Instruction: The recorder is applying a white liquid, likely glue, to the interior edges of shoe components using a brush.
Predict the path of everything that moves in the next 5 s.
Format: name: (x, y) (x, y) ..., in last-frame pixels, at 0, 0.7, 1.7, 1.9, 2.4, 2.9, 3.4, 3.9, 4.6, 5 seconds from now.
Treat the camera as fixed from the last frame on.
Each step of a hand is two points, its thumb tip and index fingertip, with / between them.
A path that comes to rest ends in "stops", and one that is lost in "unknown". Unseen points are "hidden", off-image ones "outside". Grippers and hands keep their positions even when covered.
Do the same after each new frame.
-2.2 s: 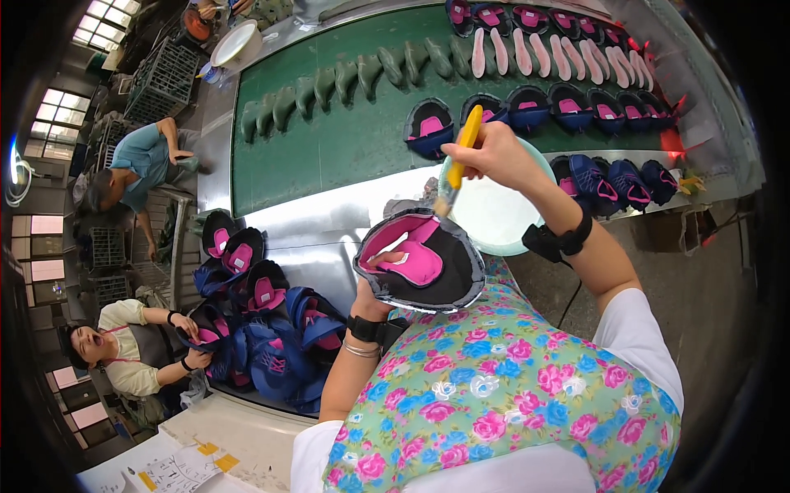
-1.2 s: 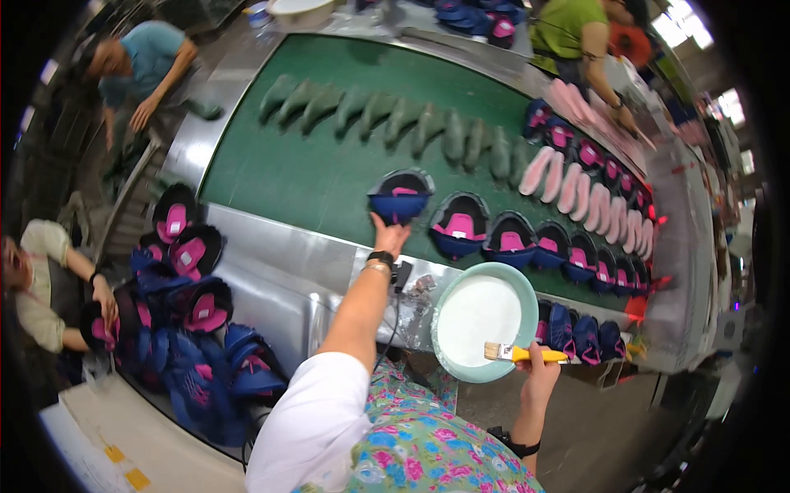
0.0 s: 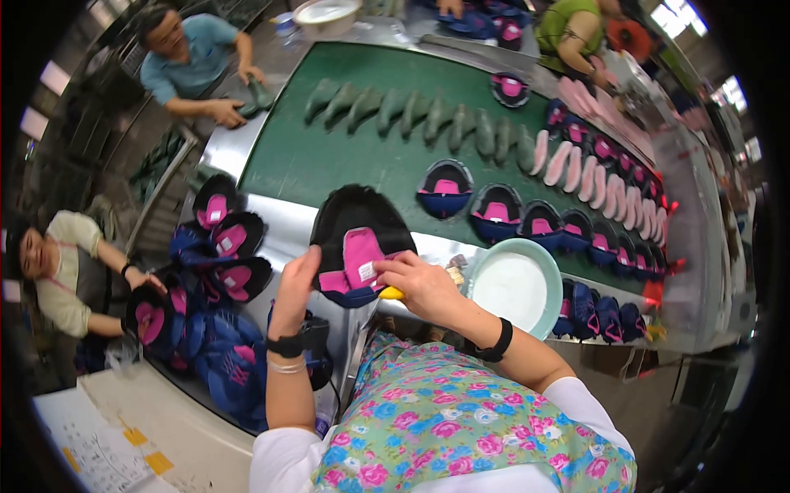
yellow-handled glue brush: (397, 292) (532, 312) (523, 315) (520, 308) (524, 328) (538, 334) (531, 352) (529, 347) (488, 295) (510, 296)
navy shoe upper with pink lining: (360, 246) (436, 361) (467, 339) (465, 339) (469, 324) (458, 309) (445, 302) (435, 299) (464, 329) (464, 328)
left hand: (314, 252)/(332, 252) (409, 365)/(401, 325) (442, 341)/(441, 319) (442, 338)/(441, 315) (451, 331)/(446, 287) (432, 317)/(432, 302) (416, 315)/(416, 303) (406, 313)/(409, 300) (446, 323)/(466, 329) (445, 323)/(454, 340)
right hand: (393, 295)/(381, 278) (529, 304)/(527, 303) (523, 319)/(523, 309) (521, 313)/(520, 306) (521, 324)/(524, 327) (537, 332)/(537, 330) (528, 352)/(529, 349) (526, 347)/(528, 344) (487, 305)/(485, 293) (509, 306)/(511, 294)

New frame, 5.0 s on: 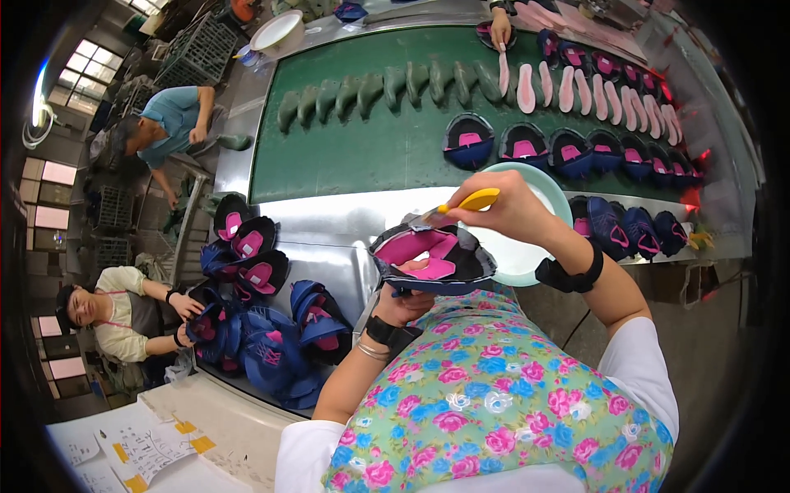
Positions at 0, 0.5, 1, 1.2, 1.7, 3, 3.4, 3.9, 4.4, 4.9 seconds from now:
yellow-handled glue brush: (454, 208) (456, 205) (475, 188) (512, 183) (536, 239) (320, 258) (355, 270) (538, 235) (524, 246) (525, 244)
navy shoe upper with pink lining: (432, 256) (429, 255) (429, 261) (413, 215) (426, 148) (457, 141) stops
navy shoe upper with pink lining: hidden hidden hidden hidden hidden (281, 233) (325, 254) (411, 315) (422, 295) (454, 309)
left hand: (420, 258)/(429, 271) (418, 258)/(416, 276) (407, 256)/(414, 248) (382, 224)/(394, 214) (433, 169)/(426, 166) (284, 254)/(272, 261) (319, 275)/(316, 260) (399, 305)/(402, 286) (403, 296)/(410, 286) (429, 314)/(438, 299)
right hand: (455, 219)/(455, 207) (455, 209)/(455, 203) (467, 184)/(476, 196) (508, 164)/(510, 181) (543, 228)/(539, 234) (318, 269)/(306, 248) (348, 289)/(341, 269) (534, 226)/(536, 230) (521, 245)/(525, 242) (520, 246)/(524, 241)

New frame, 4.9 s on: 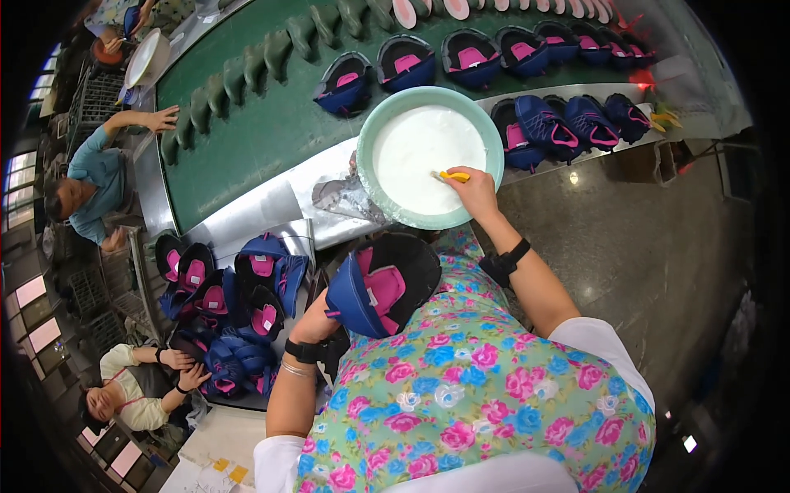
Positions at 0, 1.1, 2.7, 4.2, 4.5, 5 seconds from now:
yellow-handled glue brush: (452, 176) (448, 203) (324, 176) (568, 142) (554, 143) (520, 128)
navy shoe upper with pink lining: (383, 285) (355, 197) (332, 244) (331, 79) stops
navy shoe upper with pink lining: (547, 127) (547, 127) (547, 127) (541, 97) (465, 60) (271, 132)
left hand: (356, 300)/(363, 278) (341, 236)/(308, 200) (322, 245)/(334, 223) (476, 164)/(478, 158) (448, 120)/(482, 113) (267, 148)/(270, 150)
right hand: (446, 180)/(450, 173) (440, 198)/(447, 204) (315, 188)/(320, 176) (559, 143)/(567, 130) (516, 137)/(510, 118) (494, 128)/(499, 119)

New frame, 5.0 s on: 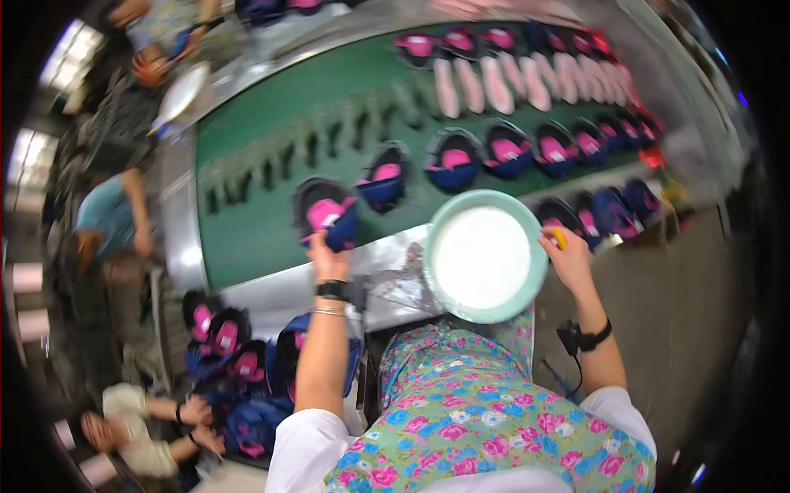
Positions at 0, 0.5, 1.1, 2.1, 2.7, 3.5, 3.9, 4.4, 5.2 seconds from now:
yellow-handled glue brush: (560, 239) (579, 254) (568, 230) (392, 206) (356, 292) (339, 349) (363, 359) (506, 258) (506, 272)
navy shoe upper with pink lining: (325, 214) (336, 208) (336, 208) (364, 198) (393, 183) stops
navy shoe upper with pink lining: (558, 219) (551, 230) (540, 185) (310, 215) (329, 207) stops
navy shoe upper with pink lining: hidden hidden (345, 366) (345, 366) (345, 366) (288, 328) (311, 347) (427, 388) (449, 375)
left hand: (319, 229)/(321, 231) (320, 239)/(309, 244) (511, 244)/(497, 226) (298, 217)/(297, 225) (315, 389)/(299, 360) (279, 336)/(281, 324) (345, 372)/(294, 341) (413, 390)/(414, 368) (425, 384)/(416, 350)
right hand: (539, 239)/(543, 230) (568, 251)/(564, 239) (562, 241)/(560, 223) (381, 216)/(377, 208) (346, 303)/(346, 299) (343, 345)/(322, 341) (361, 383)/(338, 366) (500, 250)/(498, 249) (500, 274)/(503, 269)

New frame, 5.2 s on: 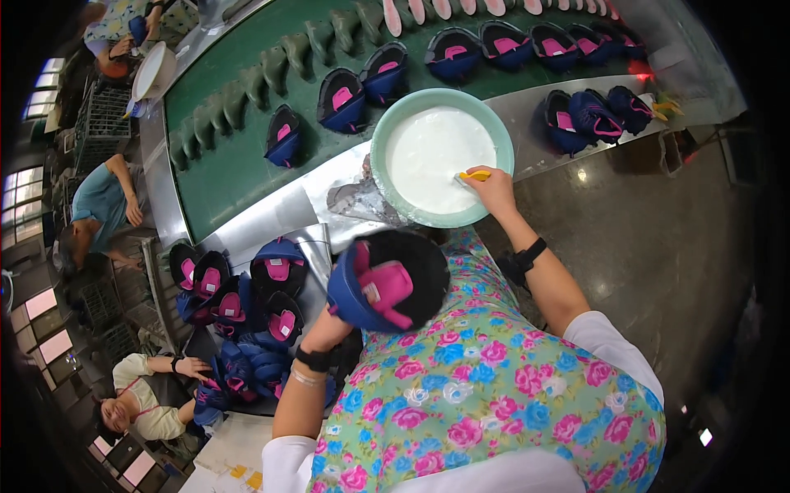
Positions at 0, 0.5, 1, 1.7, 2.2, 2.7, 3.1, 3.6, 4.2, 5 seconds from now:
yellow-handled glue brush: (473, 176) (410, 184) (447, 200) (408, 153) (282, 264) (376, 181) (381, 178) (316, 200) (263, 245) (409, 183)
navy shoe upper with pink lining: (388, 282) (393, 239) (363, 210) (356, 233) (345, 275) (342, 253) (248, 179) (266, 148) stops
navy shoe upper with pink lining: (279, 267) (279, 267) (279, 267) (279, 267) (279, 267) (279, 267) (279, 267) (263, 277) (190, 279) (300, 331)
left hand: (373, 298)/(366, 262) (372, 247)/(368, 216) (350, 229)/(332, 204) (333, 241)/(323, 219) (339, 256)/(338, 230) (323, 250)/(334, 240) (265, 194)/(256, 185) (280, 278)/(267, 262) (277, 282)/(238, 276) (333, 323)/(331, 294)
right hand: (466, 179)/(470, 174) (416, 195)/(410, 183) (437, 195)/(447, 203) (407, 165)/(404, 151) (290, 276)/(279, 266) (362, 175)/(388, 183) (377, 163)/(382, 171) (300, 201)/(312, 209) (231, 244)/(243, 239) (399, 167)/(410, 174)

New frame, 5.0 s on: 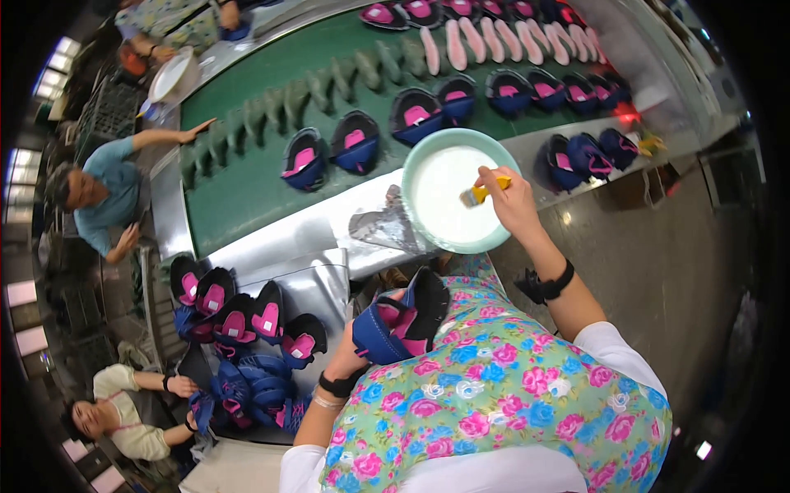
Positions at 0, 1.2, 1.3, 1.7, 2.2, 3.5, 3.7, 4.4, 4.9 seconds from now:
yellow-handled glue brush: (484, 191) (475, 208) (483, 214) (489, 240) (461, 187) (421, 210) (400, 206) (299, 274) (360, 279)
navy shoe upper with pink lining: (401, 320) (427, 253) (422, 249) (396, 234) (370, 253) (285, 173) (289, 168) stops
navy shoe upper with pink lining: (268, 312) (268, 312) (268, 312) (268, 312) (268, 312) (268, 312) (268, 312) (280, 249) (334, 282)
left hand: (396, 331)/(394, 300) (400, 274)/(400, 256) (392, 273)/(390, 253) (375, 260)/(367, 247) (335, 266)/(345, 248) (301, 200)/(291, 200) (266, 275)/(252, 275) (275, 278)/(265, 272) (331, 306)/(302, 265)
right hand: (480, 174)/(482, 185) (480, 208)/(478, 202) (482, 212)/(483, 212) (484, 231)/(486, 240) (457, 193)/(454, 185) (419, 191)/(424, 200) (386, 180)/(393, 194) (301, 290)/(290, 271) (352, 301)/(354, 291)

